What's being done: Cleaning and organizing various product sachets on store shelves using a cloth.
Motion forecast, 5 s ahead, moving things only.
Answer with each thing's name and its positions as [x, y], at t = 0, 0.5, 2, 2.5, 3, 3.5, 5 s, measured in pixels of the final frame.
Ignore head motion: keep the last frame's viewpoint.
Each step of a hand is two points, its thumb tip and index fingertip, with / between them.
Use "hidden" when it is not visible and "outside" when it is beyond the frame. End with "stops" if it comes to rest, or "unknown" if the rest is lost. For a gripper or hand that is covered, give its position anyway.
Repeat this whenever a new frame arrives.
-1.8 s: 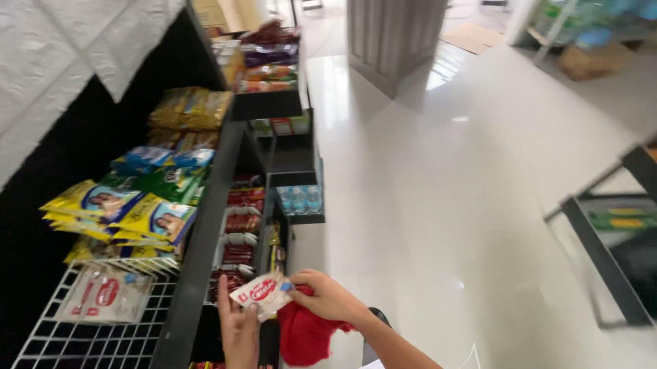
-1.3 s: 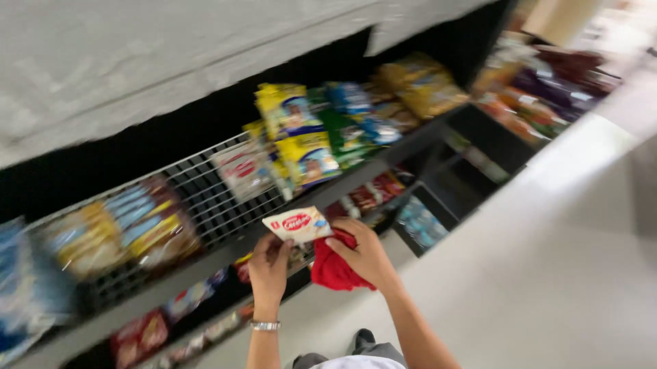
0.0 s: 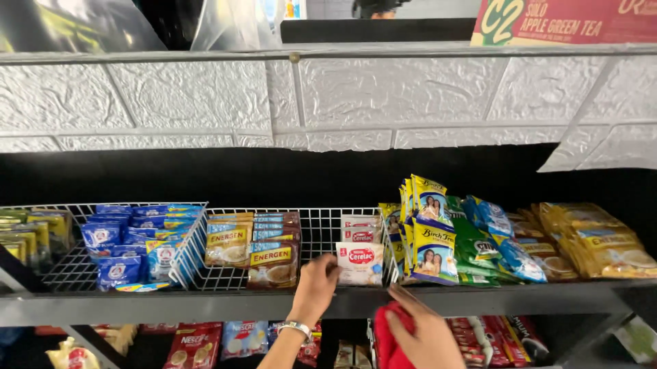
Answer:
red cloth: [391, 336] [376, 355] [332, 365] outside outside outside outside
white Cerelac sachet: [359, 262] [367, 257] [369, 248] hidden hidden hidden hidden
left hand: [339, 267]/[335, 264] [348, 263]/[344, 263] [316, 363]/[299, 319] outside outside outside unknown
right hand: [394, 314]/[395, 291] [355, 302]/[372, 273] [339, 333]/[340, 299] outside outside outside outside

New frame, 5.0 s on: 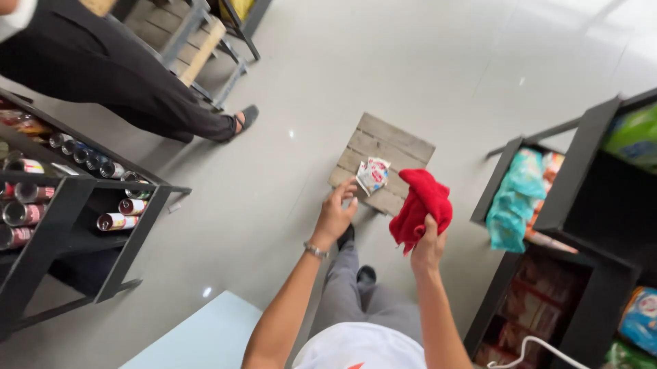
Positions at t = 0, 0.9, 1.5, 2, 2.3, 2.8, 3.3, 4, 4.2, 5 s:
red cloth: [421, 207] [402, 190] [428, 150] [387, 132] [364, 115] [323, 121] [256, 186] outside outside outside
white Cerelac sachet: [376, 173] [376, 170] [410, 142] [359, 162] [344, 148] [303, 177] [284, 255] outside outside outside
left hand: [356, 201]/[353, 178] [369, 181]/[363, 173] [406, 154]/[413, 132] [365, 174]/[359, 148] [313, 132]/[328, 132] [308, 235]/[265, 153] [299, 318]/[254, 258] outside outside outside
right hand: [430, 218]/[430, 208] [407, 197]/[403, 200] [412, 194]/[407, 186] [377, 187]/[367, 174] [390, 139]/[357, 130] [340, 189]/[309, 184] [315, 233]/[289, 223] outside outside outside

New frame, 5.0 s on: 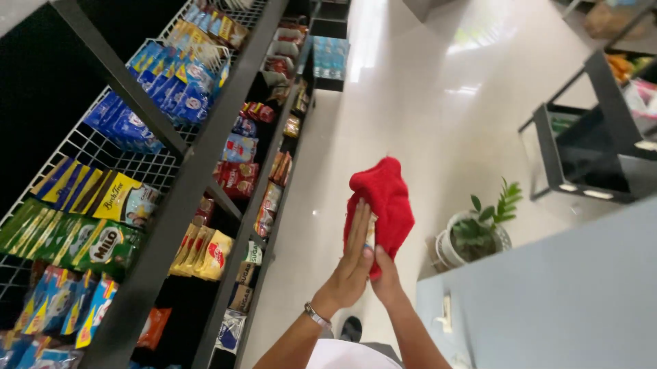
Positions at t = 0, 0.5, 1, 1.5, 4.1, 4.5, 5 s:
red cloth: [385, 205] [360, 123] [369, 39] [342, 20] hidden [303, 69] [310, 47]
white Cerelac sachet: [371, 232] [364, 135] [347, 51] [356, 2] outside stops
left hand: [370, 247]/[367, 207] [362, 127]/[352, 102] [343, 52]/[342, 48] [359, 8]/outside [231, 2]/[231, 4] [232, 2]/[231, 3] outside
right hand: [381, 247]/[366, 234] [366, 161]/[357, 141] [364, 48]/[364, 42] [349, 40]/[344, 51] unknown

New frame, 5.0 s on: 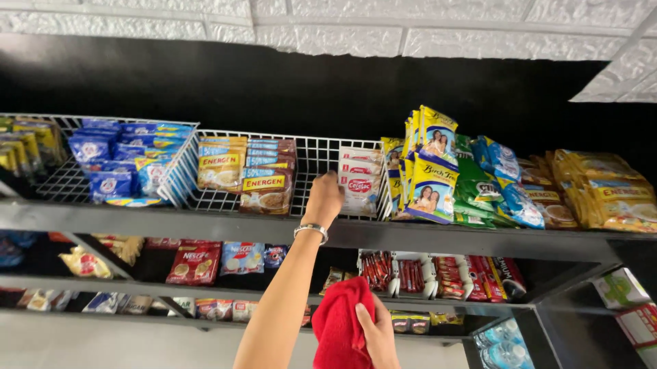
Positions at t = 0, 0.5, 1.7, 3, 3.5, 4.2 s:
red cloth: [342, 326] [341, 324] outside outside outside outside
left hand: [339, 186]/[336, 184] [341, 192]/[334, 188] outside outside outside outside
right hand: [360, 305]/[357, 291] [358, 296]/[355, 283] outside outside outside outside

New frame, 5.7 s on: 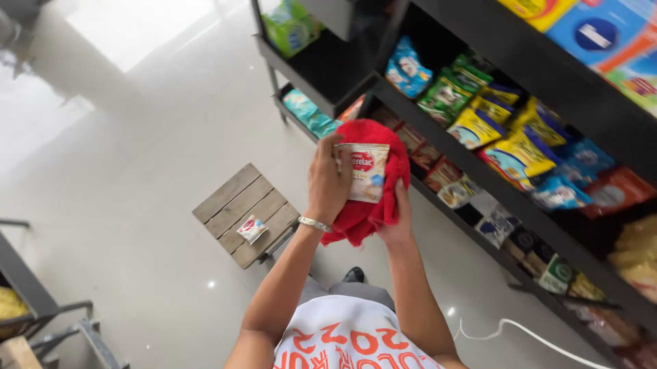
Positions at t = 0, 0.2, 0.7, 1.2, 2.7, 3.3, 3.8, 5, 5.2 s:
red cloth: [382, 190] [432, 190] [538, 178] [607, 195] outside outside outside outside outside
white Cerelac sachet: [363, 171] [422, 194] [499, 192] [549, 201] outside outside outside outside outside
left hand: [349, 149]/[347, 147] [412, 173]/[418, 157] [518, 187]/[534, 162] [568, 192]/[590, 185] outside outside outside outside outside
right hand: [401, 180]/[377, 166] [442, 210]/[421, 188] [516, 201]/[525, 180] [596, 206]/[638, 200] outside outside outside outside outside

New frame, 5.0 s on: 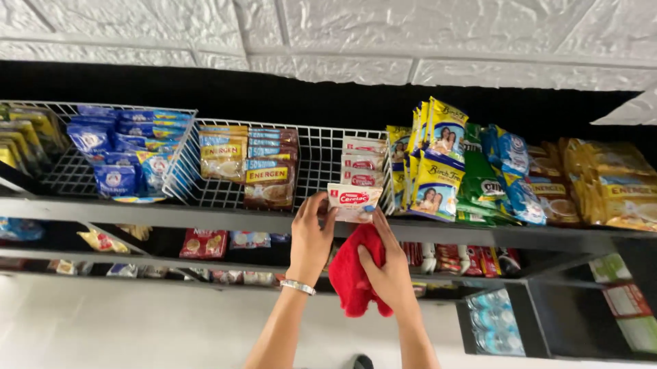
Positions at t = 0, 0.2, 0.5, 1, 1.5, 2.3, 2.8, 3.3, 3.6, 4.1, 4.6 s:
red cloth: [354, 272] [351, 263] [354, 260] [355, 262] [362, 258] [359, 258] [306, 297] outside outside outside outside
white Cerelac sachet: [354, 202] [357, 194] [364, 189] [363, 191] [363, 190] [362, 185] [364, 197] hidden hidden hidden hidden
left hand: [334, 210]/[327, 197] [338, 202]/[331, 189] [343, 195]/[339, 185] [339, 190]/[337, 184] [346, 191]/[340, 179] [355, 188]/[337, 169] [290, 274]/[276, 252] outside outside outside outside
right hand: [363, 248]/[376, 213] [360, 237]/[376, 205] [355, 230]/[375, 197] [354, 235]/[372, 207] [346, 223]/[358, 216] [365, 238]/[365, 215] [308, 269]/[303, 257] outside outside outside outside

